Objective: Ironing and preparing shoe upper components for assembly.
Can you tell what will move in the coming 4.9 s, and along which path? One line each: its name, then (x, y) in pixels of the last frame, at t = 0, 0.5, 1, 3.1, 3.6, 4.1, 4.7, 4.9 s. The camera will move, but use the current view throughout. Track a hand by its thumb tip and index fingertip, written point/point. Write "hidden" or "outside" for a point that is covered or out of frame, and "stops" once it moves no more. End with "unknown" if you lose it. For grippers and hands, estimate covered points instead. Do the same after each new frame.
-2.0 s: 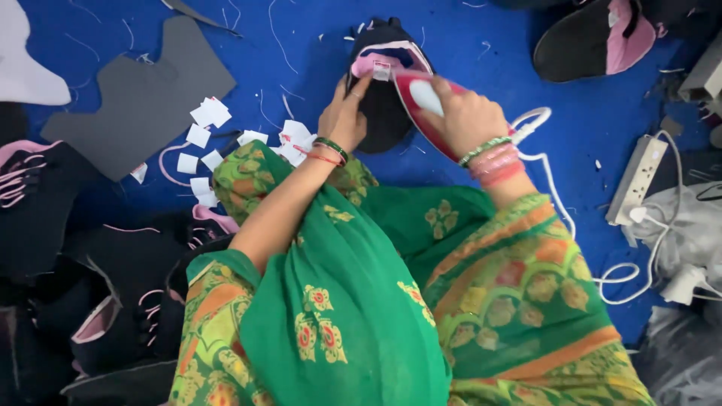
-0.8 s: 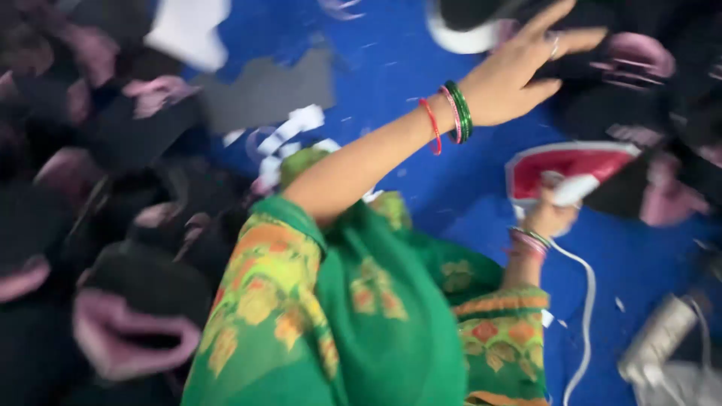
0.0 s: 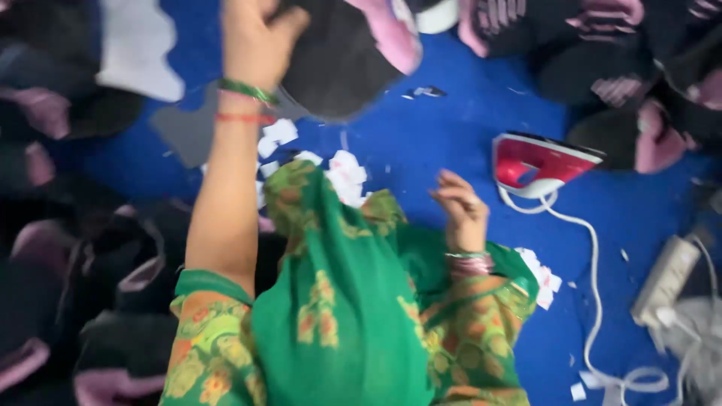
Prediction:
black shoe upper with pink lining: (344, 51) (448, 154) (435, 157) (424, 155) stops
left hand: (294, 19)/(277, 4) (359, 113)/(372, 94) (265, 142)/(250, 131) (431, 129)/(430, 126) (416, 147)/(430, 129) (406, 152)/(418, 134) (409, 148)/(419, 129) (410, 145)/(421, 126)
right hand: (450, 200)/(448, 192) (445, 191)/(487, 152) (435, 183)/(454, 160) (405, 170)/(430, 141) (406, 171)/(433, 136) (405, 172)/(429, 139) (407, 162)/(432, 131) (413, 163)/(434, 131)

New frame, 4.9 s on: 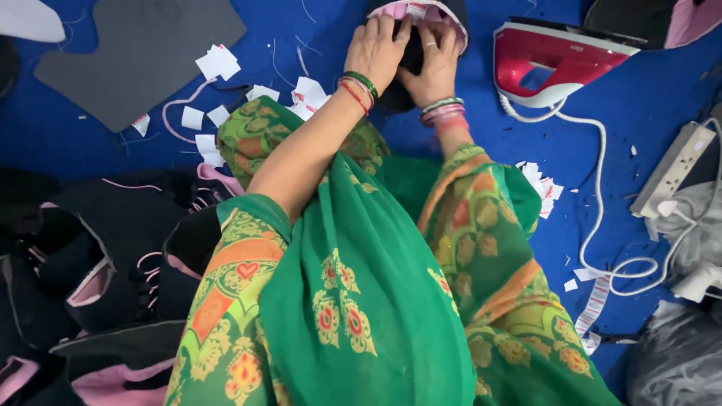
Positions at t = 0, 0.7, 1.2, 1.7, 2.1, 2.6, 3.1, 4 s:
red and white iron: (553, 64) (532, 45) (463, 38) (453, 44) (453, 36) (441, 45) (454, 43) (454, 47)
black shoe upper with pink lining: (411, 47) (418, 33) (410, 33) (407, 29) (407, 23) (403, 20) (407, 23) (406, 26)
left hand: (393, 43)/(406, 14) (393, 32)/(409, 6) (392, 34)/(405, 4) (388, 34)/(402, 1) (388, 37)/outside (377, 46)/(385, 0) (378, 42)/outside (373, 45)/(380, 3)
right hand: (400, 67)/(423, 19) (525, 54)/(558, 37) (426, 36)/(449, 4) (428, 29)/outside (431, 13)/outside (426, 16)/outside (425, 41)/(441, 2) (433, 13)/outside

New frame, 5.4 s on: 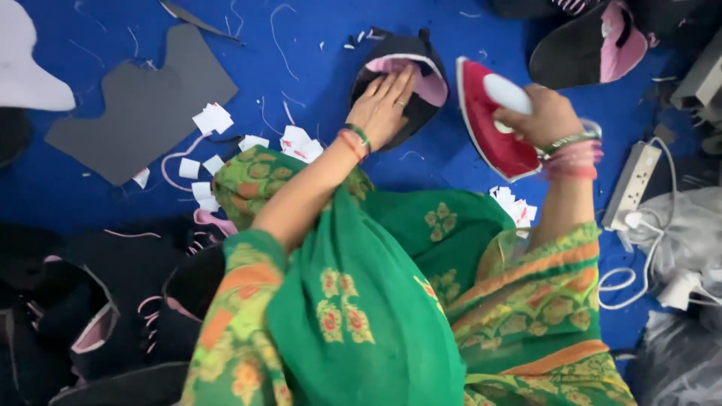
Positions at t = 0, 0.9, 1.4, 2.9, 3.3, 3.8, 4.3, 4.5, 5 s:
red and white iron: (499, 118) (527, 90) (531, 98) (531, 98) (531, 98) (531, 98) (526, 101) (528, 88) (417, 104)
black shoe upper with pink lining: hidden hidden hidden (395, 91) (392, 94) (391, 95) (394, 97) (394, 95) (379, 93)
black shoe upper with pink lining: (400, 88) (413, 99) hidden hidden hidden hidden hidden hidden hidden
left hand: (403, 120)/(413, 75) (421, 48)/(419, 48) unknown
right hand: (495, 121)/(518, 103) (516, 102)/(539, 93) (475, 125)/(483, 120) (389, 111)/(389, 78) (386, 111)/(394, 73) (387, 112)/(393, 75) (507, 126)/(526, 126) (512, 102)/(530, 97) (402, 109)/(409, 79)

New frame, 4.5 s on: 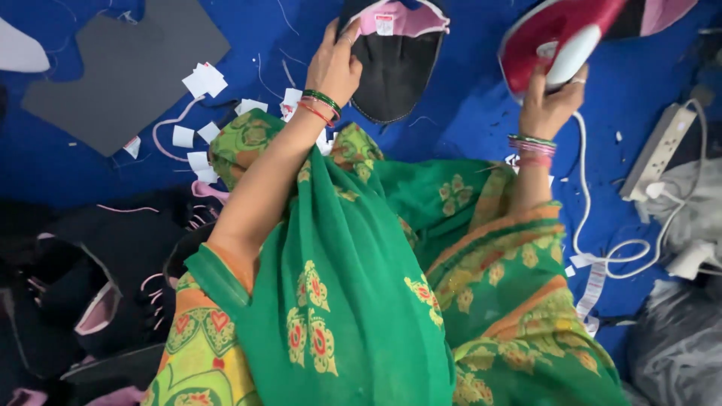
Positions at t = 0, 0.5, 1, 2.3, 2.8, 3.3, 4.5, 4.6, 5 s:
red and white iron: (558, 43) (411, 72) (420, 71) (543, 69) (540, 80) (516, 62) (540, 35) stops
black shoe upper with pink lining: (393, 54) (374, 52) (377, 49) hidden hidden hidden hidden hidden hidden
black shoe upper with pink lining: hidden hidden hidden outside hidden hidden (378, 47) (376, 47) (382, 56)
left hand: (351, 58)/(356, 18) (345, 58)/(348, 21) (340, 51)/(346, 15) outside unknown
right hand: (537, 61)/(560, 54) (395, 77)/(404, 38) (395, 74)/(403, 36) (518, 80)/(540, 65) (515, 102)/(536, 82) (495, 83)/(531, 85) (544, 169)/(552, 167) (539, 187)/(546, 185) (512, 190)/(522, 191)

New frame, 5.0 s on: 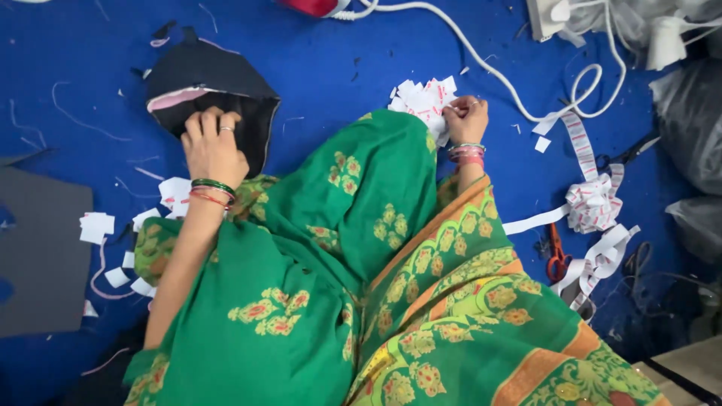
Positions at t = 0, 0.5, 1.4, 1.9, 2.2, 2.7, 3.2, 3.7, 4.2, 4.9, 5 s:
black shoe upper with pink lining: (214, 104) (202, 114) (198, 117) (194, 120) (200, 120) (200, 114) (188, 114) (179, 110) (178, 118) stops
small white label: (449, 109) (315, 124) (195, 98) (185, 89) (200, 83) (203, 75) (184, 85) stops
left hand: (233, 149)/(234, 119) (222, 143)/(210, 111) (211, 136)/(212, 119) (184, 89)/(181, 90) (186, 80)/(188, 77) (193, 71)/(189, 72) (206, 115)/(188, 85) stops
right hand: (447, 108)/(456, 103) (331, 111)/(322, 110) (211, 89)/(190, 86) (211, 93)/(201, 78) (233, 117)/(213, 88) (230, 115)/(203, 81) (228, 115)/(197, 79) (221, 106)/(191, 71) (218, 109)/(190, 76) (326, 71)/(340, 48) (350, 43)/(374, 17)

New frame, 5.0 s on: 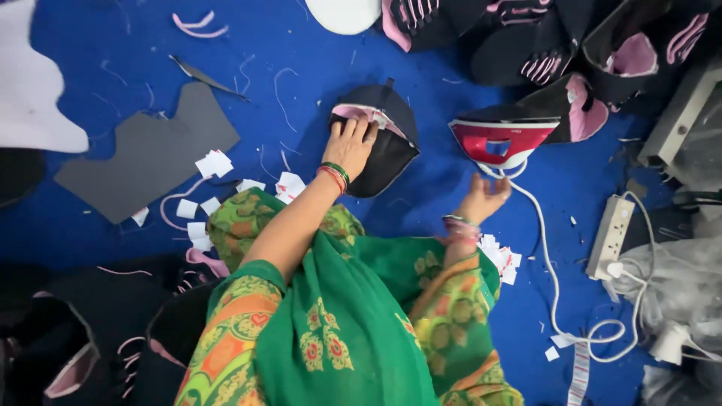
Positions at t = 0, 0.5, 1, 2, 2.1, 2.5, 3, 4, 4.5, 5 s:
red and white iron: (501, 140) (484, 121) (413, 175) (393, 154) (394, 156) (413, 190) (397, 168) (397, 163) (450, 195) (470, 124)
black shoe upper with pink lining: (376, 138) (378, 140) (373, 140) (372, 138) (372, 139) (373, 147) (373, 147) (375, 141) (359, 131) (350, 139)
left hand: (364, 143)/(373, 122) (367, 141)/(374, 123) (366, 143)/(373, 124) (353, 152)/(352, 118) (352, 152)/(353, 116) (350, 155)/(351, 121) (352, 157)/(352, 121) (353, 155)/(352, 116) (335, 136)/(343, 111) (339, 137)/(344, 131)
right hand: (477, 175)/(500, 173) (486, 132)/(502, 128) (408, 167)/(420, 139) (387, 141)/(402, 120) (388, 141)/(402, 119) (400, 169)/(414, 147) (391, 150)/(406, 131) (387, 159)/(401, 135) (444, 179)/(454, 161) (471, 137)/(485, 138)

